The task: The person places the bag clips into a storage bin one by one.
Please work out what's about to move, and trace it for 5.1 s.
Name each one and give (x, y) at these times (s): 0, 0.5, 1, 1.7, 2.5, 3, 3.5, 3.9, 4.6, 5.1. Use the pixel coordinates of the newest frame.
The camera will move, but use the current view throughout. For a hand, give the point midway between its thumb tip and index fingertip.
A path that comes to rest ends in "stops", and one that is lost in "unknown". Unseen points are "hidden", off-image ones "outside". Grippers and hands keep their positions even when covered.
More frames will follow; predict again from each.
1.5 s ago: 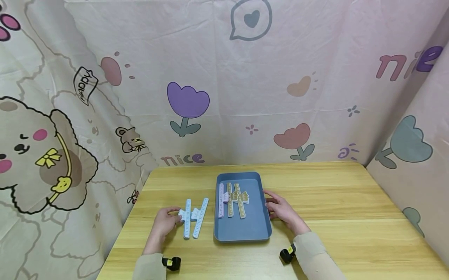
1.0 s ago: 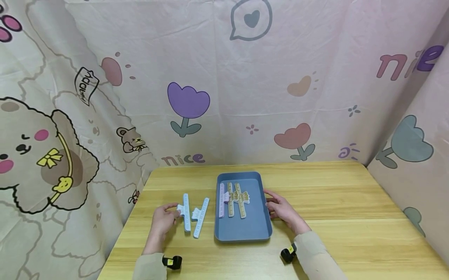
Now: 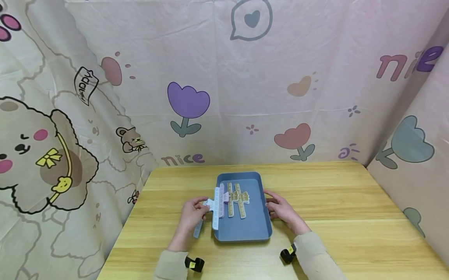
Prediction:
light blue bag clip: (215, 208) (232, 202) (244, 198) (255, 201) (261, 208) stops
left hand: (203, 205) (220, 198) (233, 194) (245, 196) (250, 208) (249, 205) (236, 202) (217, 200) (187, 201) (186, 208)

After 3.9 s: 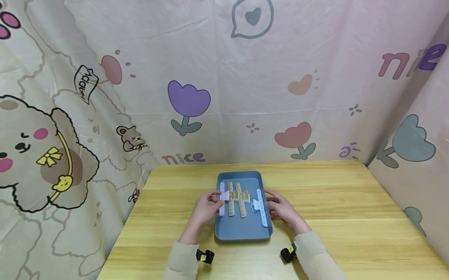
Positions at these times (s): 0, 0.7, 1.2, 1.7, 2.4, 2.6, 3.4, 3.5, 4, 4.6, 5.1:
light blue bag clip: (201, 217) (201, 217) (201, 217) (201, 217) (201, 216) (201, 216) (200, 213) (200, 212) (209, 207) (230, 208) (238, 214)
left hand: (217, 199) (188, 200) (186, 207) (189, 210) (189, 215) (189, 214) (188, 210) (188, 209) (197, 203) (219, 203) (230, 208)

